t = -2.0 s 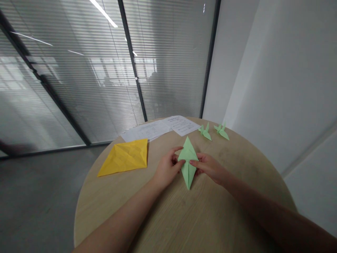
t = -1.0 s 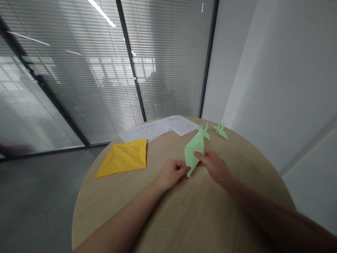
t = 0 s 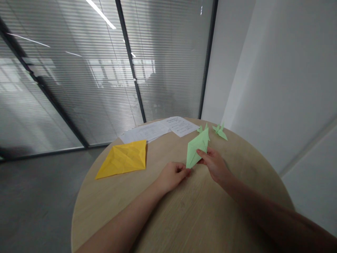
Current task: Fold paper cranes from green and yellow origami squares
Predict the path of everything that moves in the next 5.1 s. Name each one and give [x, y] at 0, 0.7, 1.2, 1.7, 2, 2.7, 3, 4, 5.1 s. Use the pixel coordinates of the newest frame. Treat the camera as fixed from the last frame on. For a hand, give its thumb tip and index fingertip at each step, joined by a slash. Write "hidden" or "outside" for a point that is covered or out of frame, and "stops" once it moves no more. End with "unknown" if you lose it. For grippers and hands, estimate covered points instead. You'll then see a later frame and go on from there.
green diamond-folded origami paper: [197, 148] [188, 162] [187, 164] [186, 163] [186, 161] stops
left hand: [190, 170]/[187, 179] [181, 160]/[181, 147] [184, 162]/[183, 154] [182, 161]/[182, 154] [185, 161]/[186, 160] [183, 162]/[177, 149] [185, 163]/[183, 164] [182, 157]/[182, 163] [177, 163]/[180, 164]
right hand: [196, 150]/[194, 151] [186, 163]/[186, 166] [187, 164]/[188, 152] [188, 161]/[190, 156] [189, 161]/[192, 159] [190, 158]/[191, 154] [186, 161]/[187, 163] [190, 158]/[192, 162] [191, 157]/[190, 158]

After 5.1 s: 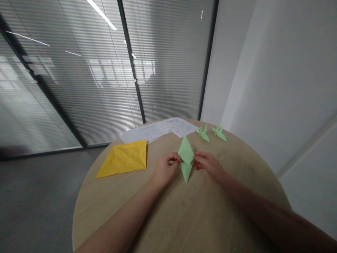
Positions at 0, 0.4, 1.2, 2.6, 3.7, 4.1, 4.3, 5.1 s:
left hand: [178, 163]/[181, 164] [178, 161]/[182, 157] [179, 161]/[182, 154] [175, 165]/[179, 150] [179, 163]/[185, 152] [179, 162]/[185, 156] [175, 165]/[184, 156] [182, 158]/[187, 155]
right hand: [191, 157]/[190, 158] [193, 155]/[197, 156] [192, 157]/[192, 156] [190, 164]/[186, 154] [191, 162]/[188, 151] [190, 160]/[189, 157] [189, 166]/[187, 158] [192, 156]/[189, 157]

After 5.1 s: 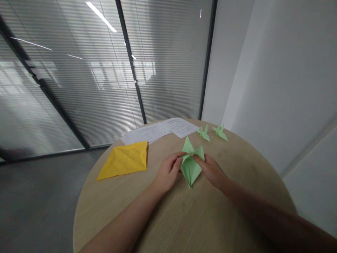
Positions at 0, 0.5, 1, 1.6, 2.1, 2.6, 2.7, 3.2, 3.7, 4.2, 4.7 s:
green diamond-folded origami paper: [190, 162] [187, 166] [186, 165] [185, 163] [186, 167] [184, 176] [184, 176] [186, 179] stops
left hand: [182, 158]/[187, 155] [181, 158]/[182, 151] [179, 158]/[177, 156] [179, 162]/[183, 150] [184, 161]/[179, 145] [180, 153]/[181, 159] [181, 154]/[182, 159] [181, 155]/[182, 157] [176, 155]/[178, 153] [174, 152]/[172, 149] [177, 152]/[179, 155]
right hand: [193, 156]/[189, 157] [190, 160]/[187, 156] [194, 157]/[185, 156] [190, 159]/[186, 152] [187, 163]/[187, 148] [184, 170]/[186, 172] [184, 169]/[189, 174] [184, 171]/[190, 176] [185, 166]/[189, 175] [186, 165]/[193, 174] [187, 167]/[195, 175]

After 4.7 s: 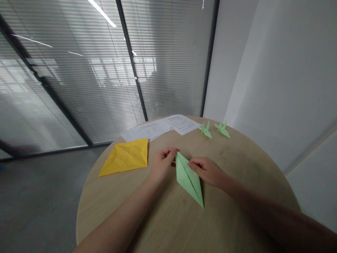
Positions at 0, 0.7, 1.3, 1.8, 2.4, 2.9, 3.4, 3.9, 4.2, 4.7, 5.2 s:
green diamond-folded origami paper: [188, 177] [190, 167] [185, 162] [182, 158] [185, 161] [187, 164] [183, 161] [184, 162] [189, 168] [187, 163] [189, 165]
left hand: [177, 149]/[180, 152] [194, 165]/[190, 171] [187, 159]/[186, 164] [184, 157]/[183, 162] [188, 160]/[186, 165] [189, 163]/[189, 167] [187, 160]/[186, 163] [187, 160]/[186, 164] [190, 168]/[190, 171] [187, 160]/[188, 166] [184, 159]/[184, 162]
right hand: [187, 164]/[195, 172] [192, 156]/[194, 164] [191, 155]/[189, 156] [191, 158]/[191, 156] [188, 161]/[191, 150] [190, 157]/[191, 161] [187, 167]/[186, 155] [188, 163]/[185, 149] [192, 155]/[192, 161] [188, 160]/[190, 161] [187, 163]/[191, 160]

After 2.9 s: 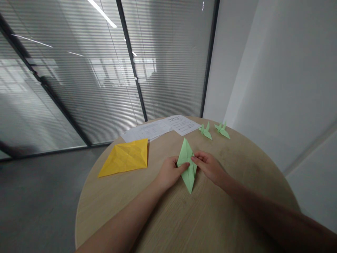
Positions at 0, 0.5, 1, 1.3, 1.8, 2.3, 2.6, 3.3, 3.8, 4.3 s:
left hand: [189, 164]/[189, 168] [187, 161]/[186, 164] [187, 161]/[186, 164] [190, 168]/[190, 171] [188, 161]/[188, 166] [185, 160]/[185, 162] [182, 160]/[182, 160] [185, 159]/[184, 160] [187, 162]/[186, 159] [191, 165]/[185, 149]
right hand: [190, 158]/[191, 162] [187, 168]/[186, 156] [188, 164]/[185, 149] [192, 156]/[192, 162] [188, 161]/[190, 162] [187, 163]/[191, 160] [190, 159]/[191, 156] stops

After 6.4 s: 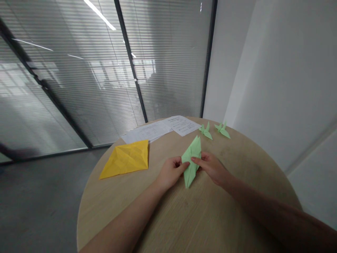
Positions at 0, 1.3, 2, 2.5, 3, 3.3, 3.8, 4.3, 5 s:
green diamond-folded origami paper: [192, 162] [191, 159] [192, 154] [191, 154] [186, 159] [187, 162] [186, 161] [186, 162] [189, 166]
left hand: [191, 163]/[186, 169] [191, 165]/[194, 162] [190, 164]/[191, 158] [186, 164]/[191, 158] [187, 159]/[187, 156] [189, 161]/[189, 159] stops
right hand: [189, 159]/[191, 163] [191, 157]/[191, 163] [192, 162]/[188, 163] [190, 161]/[191, 162] [189, 158]/[196, 161] [190, 160]/[197, 161] [189, 161]/[193, 161] [189, 163]/[191, 157] [192, 155]/[193, 162]

